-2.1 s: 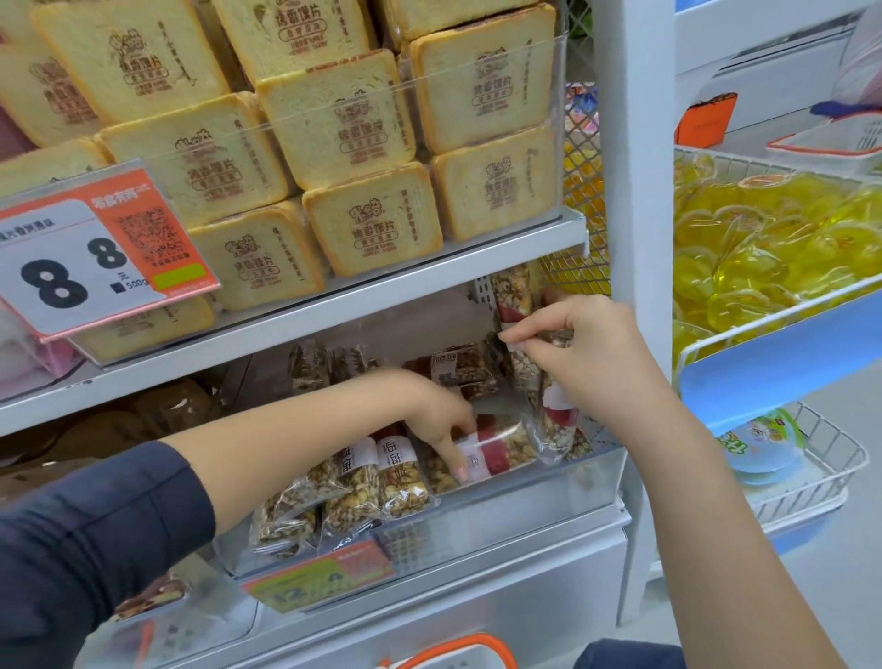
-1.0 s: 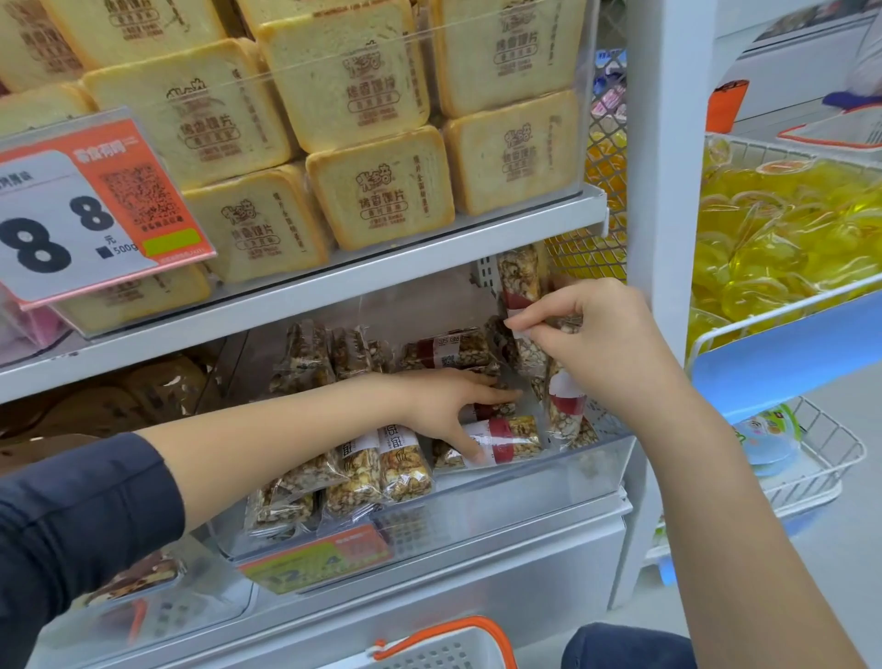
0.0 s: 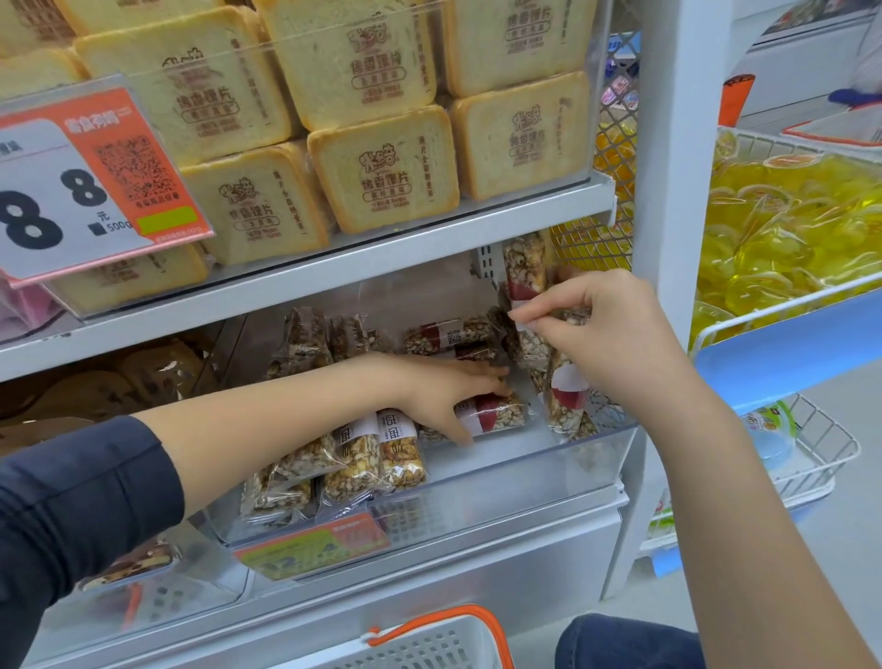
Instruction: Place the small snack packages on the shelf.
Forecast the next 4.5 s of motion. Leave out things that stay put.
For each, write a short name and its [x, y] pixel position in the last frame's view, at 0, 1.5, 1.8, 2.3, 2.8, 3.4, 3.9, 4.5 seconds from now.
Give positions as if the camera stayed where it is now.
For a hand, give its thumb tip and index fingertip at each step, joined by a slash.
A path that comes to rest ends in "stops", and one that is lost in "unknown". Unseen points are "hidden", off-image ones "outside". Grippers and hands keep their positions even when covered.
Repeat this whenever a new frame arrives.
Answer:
nut bar pack with red and white label: [485, 415] [496, 421] [493, 425] [487, 450] [488, 472] stops
nut bar pack with red and white label: [568, 393] [557, 360] [557, 362] [524, 375] [512, 388] [474, 434] [483, 431] [483, 431]
nut bar pack with red and white label: [528, 287] [517, 327] [520, 324] [513, 313] stops
left hand: [476, 433]/[513, 380] [487, 448]/[452, 403] [468, 470]/[455, 422] [460, 461]/[459, 440] [401, 419]/[407, 398] [317, 491]/[317, 423] [300, 484]/[321, 434] [298, 486]/[314, 432]
right hand: [520, 315]/[508, 310] [576, 305]/[524, 309] [572, 305]/[522, 308] [550, 301]/[504, 308] [532, 304]/[491, 311] [493, 395]/[488, 374] [448, 332]/[432, 310] [485, 333]/[413, 311]

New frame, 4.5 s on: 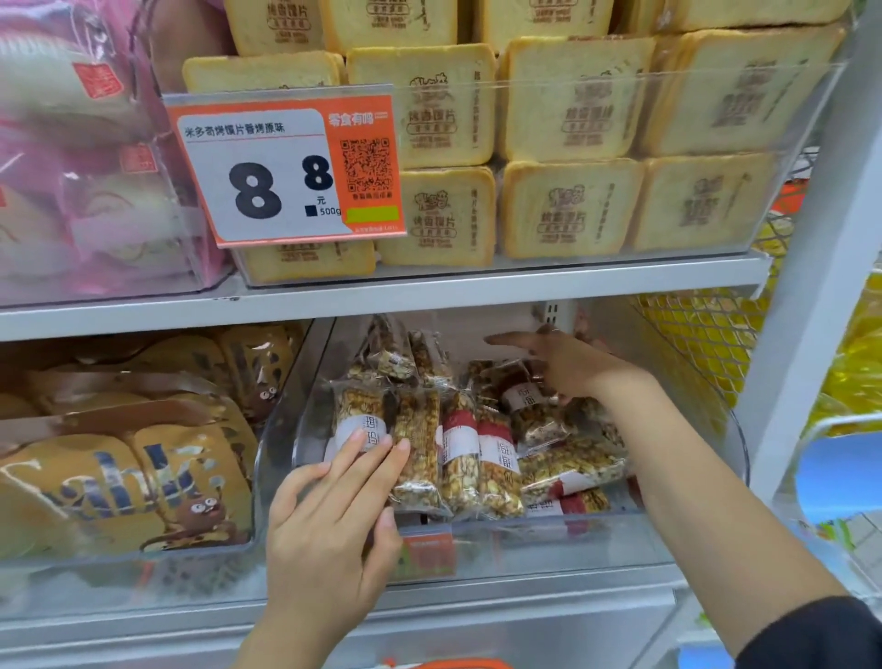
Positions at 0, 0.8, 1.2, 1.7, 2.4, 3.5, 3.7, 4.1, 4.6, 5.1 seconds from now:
nut bar pack with red and white label: [499, 462] [499, 462] [499, 462] [511, 448] [514, 394] [526, 386] hidden hidden hidden hidden
nut bar pack with red and white label: [462, 455] [462, 455] [462, 455] [462, 455] [462, 455] [469, 478] [536, 417] [504, 408] [510, 419] [517, 430]
right hand: [561, 377]/[492, 341] [540, 357]/[531, 339] [560, 381]/[489, 358] [547, 424]/[469, 404] [531, 400]/[520, 362] [513, 445]/[433, 432] [530, 419]/[509, 360] [521, 437]/[501, 369] [519, 429]/[501, 386] [546, 441]/[540, 422]

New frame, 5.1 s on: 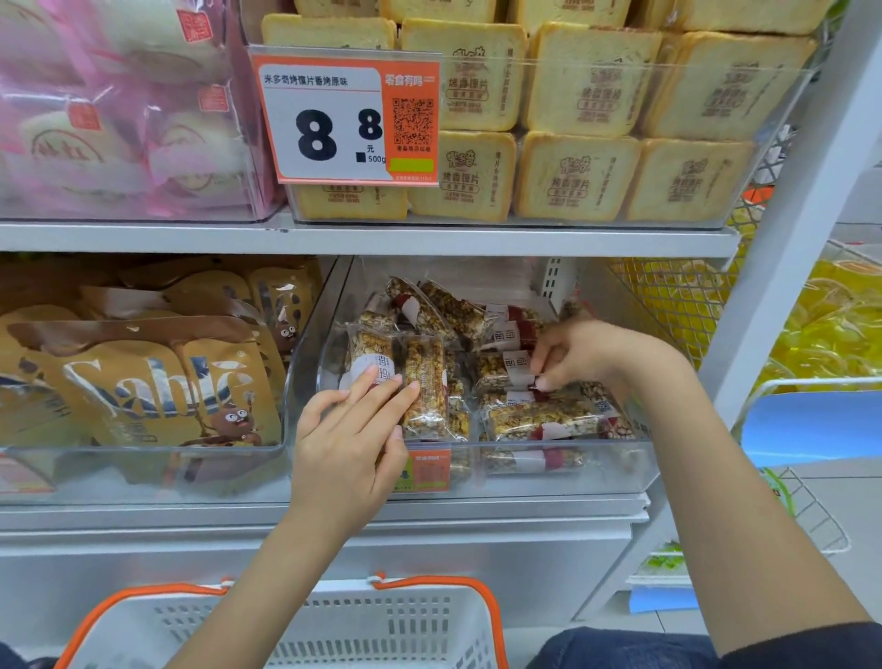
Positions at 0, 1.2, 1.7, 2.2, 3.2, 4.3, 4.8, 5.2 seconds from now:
nut bar pack with red and white label: hidden [558, 350] [530, 418] [529, 382] [521, 389] [529, 394] stops
nut bar pack with red and white label: [426, 386] [426, 386] [426, 386] [426, 386] [426, 386] [426, 386] [467, 342] [524, 367]
left hand: [392, 410]/[409, 382] [392, 410]/[407, 382] [392, 412]/[408, 384] [392, 411]/[407, 383] [392, 412]/[407, 382] [395, 411]/[410, 384] [401, 412]/[395, 365] [502, 413]/[507, 324]
right hand: [535, 389]/[531, 374] [533, 326]/[583, 298] [548, 414]/[497, 388] [530, 411]/[540, 358] [517, 393]/[522, 350] [499, 326]/[513, 298] [461, 372]/[467, 336] [538, 331]/[516, 331]

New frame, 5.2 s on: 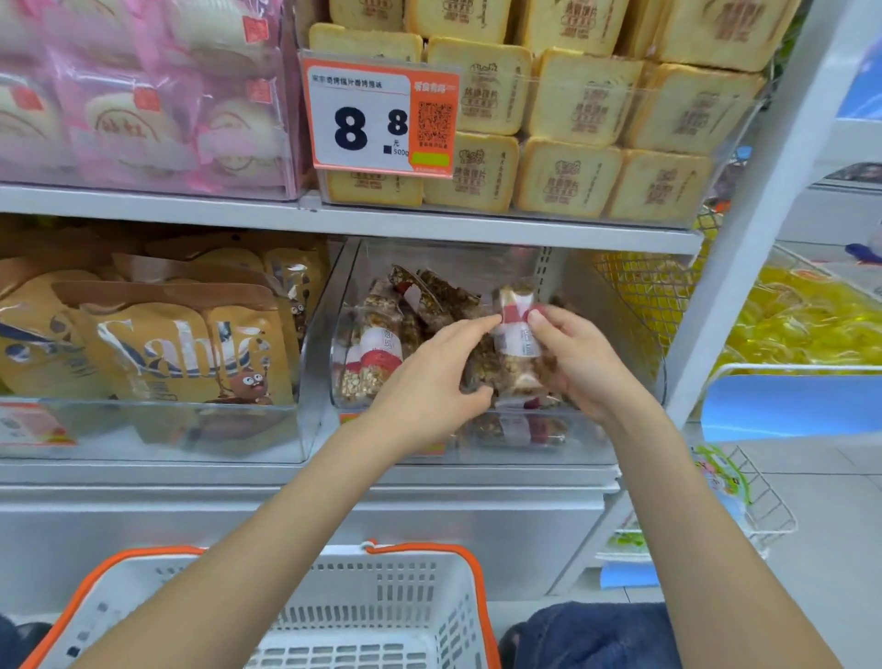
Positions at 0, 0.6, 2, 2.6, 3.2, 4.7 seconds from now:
nut bar pack with red and white label: [566, 315] [566, 315] [579, 328] [556, 299] [553, 337] [583, 319]
nut bar pack with red and white label: [517, 342] [534, 387] [532, 403] stops
left hand: [496, 381]/[503, 304] [514, 403]/[508, 365] [582, 358]/[587, 319] [538, 284]/[549, 284] [558, 318]/[573, 315] [575, 311]/[575, 315]
right hand: [529, 313]/[509, 313] [551, 363]/[564, 352] [631, 366]/[606, 356] [624, 372]/[602, 356] [615, 364]/[598, 345] [620, 360]/[617, 346]

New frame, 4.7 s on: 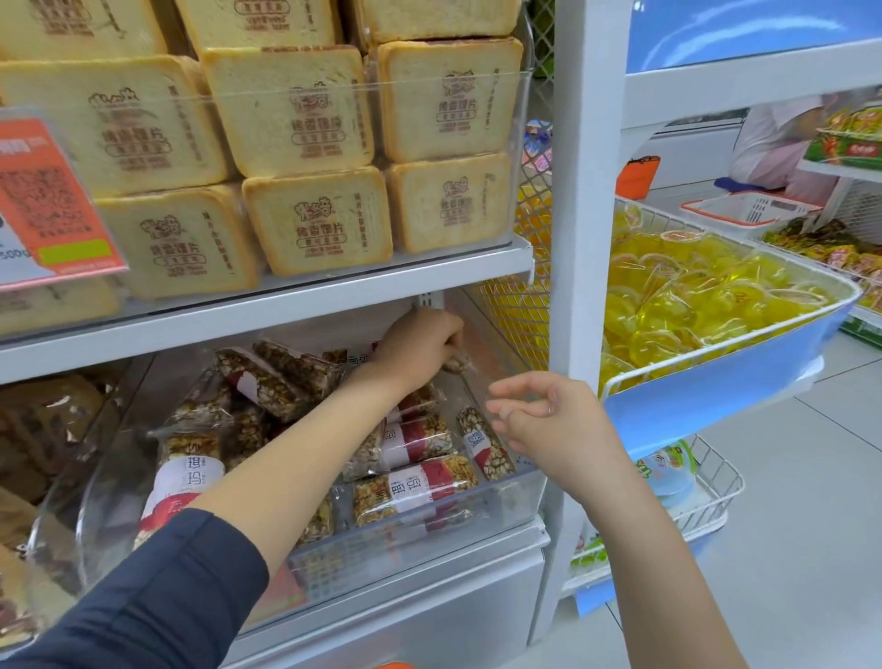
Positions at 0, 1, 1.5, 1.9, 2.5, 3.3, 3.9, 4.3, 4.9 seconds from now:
nut bar pack with red and white label: [455, 359] [420, 348] [386, 354] [364, 359] [363, 356] [371, 356] stops
nut bar pack with red and white label: [482, 444] [482, 444] [482, 444] [482, 444] [482, 444] [485, 450] [482, 444] [460, 398] [432, 356]
left hand: [452, 344]/[454, 349] [413, 345]/[393, 348] [442, 334]/[449, 338] [440, 365]/[436, 369] [430, 369]/[442, 377] [486, 468]/[493, 419] [480, 465]/[498, 416] [469, 347]/[468, 345] [351, 385]/[353, 367]
right hand: [498, 404]/[487, 393] [485, 410]/[474, 375] [476, 407]/[467, 357] [472, 422]/[457, 378] [507, 406]/[478, 378] [512, 399]/[486, 370] [514, 410]/[478, 376] [473, 429]/[459, 381] [457, 383]/[430, 357]

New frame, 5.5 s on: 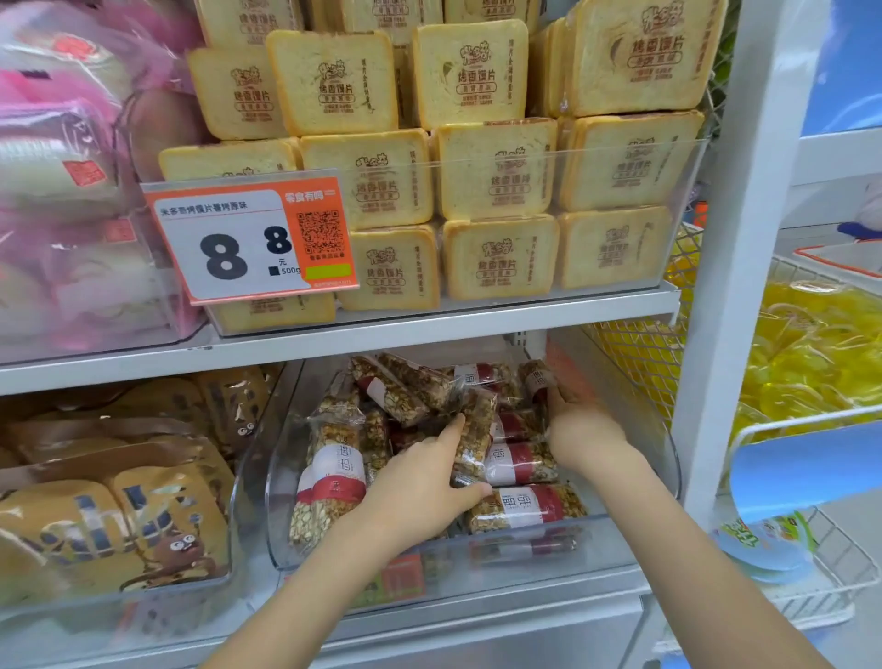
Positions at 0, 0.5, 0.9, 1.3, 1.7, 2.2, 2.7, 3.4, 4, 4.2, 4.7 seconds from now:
nut bar pack with red and white label: [474, 435] [491, 430] [485, 401] [518, 404] [577, 450] [576, 469] [573, 475] [590, 507] hidden hidden hidden
nut bar pack with red and white label: [338, 473] [338, 473] [338, 473] [338, 473] [338, 473] [338, 473] [338, 473] [441, 428] [600, 473] [606, 486] [604, 491]
left hand: [495, 478]/[466, 400] [486, 453]/[489, 386] [497, 410]/[473, 395] [528, 431]/[513, 439] [483, 565]/[447, 551] [482, 570]/[450, 539] [463, 547]/[444, 520] [459, 429]/[458, 396] [595, 450]/[585, 407] [614, 482]/[584, 426] [450, 413]/[434, 347]
right hand: [564, 426]/[550, 378] [523, 456]/[507, 408] [504, 428]/[514, 379] [510, 413]/[532, 374] [578, 458]/[577, 459] [616, 477]/[590, 497] [590, 437]/[552, 430] [666, 467]/[620, 456] [689, 472]/[647, 451] [686, 468]/[645, 447] [662, 468]/[624, 457]

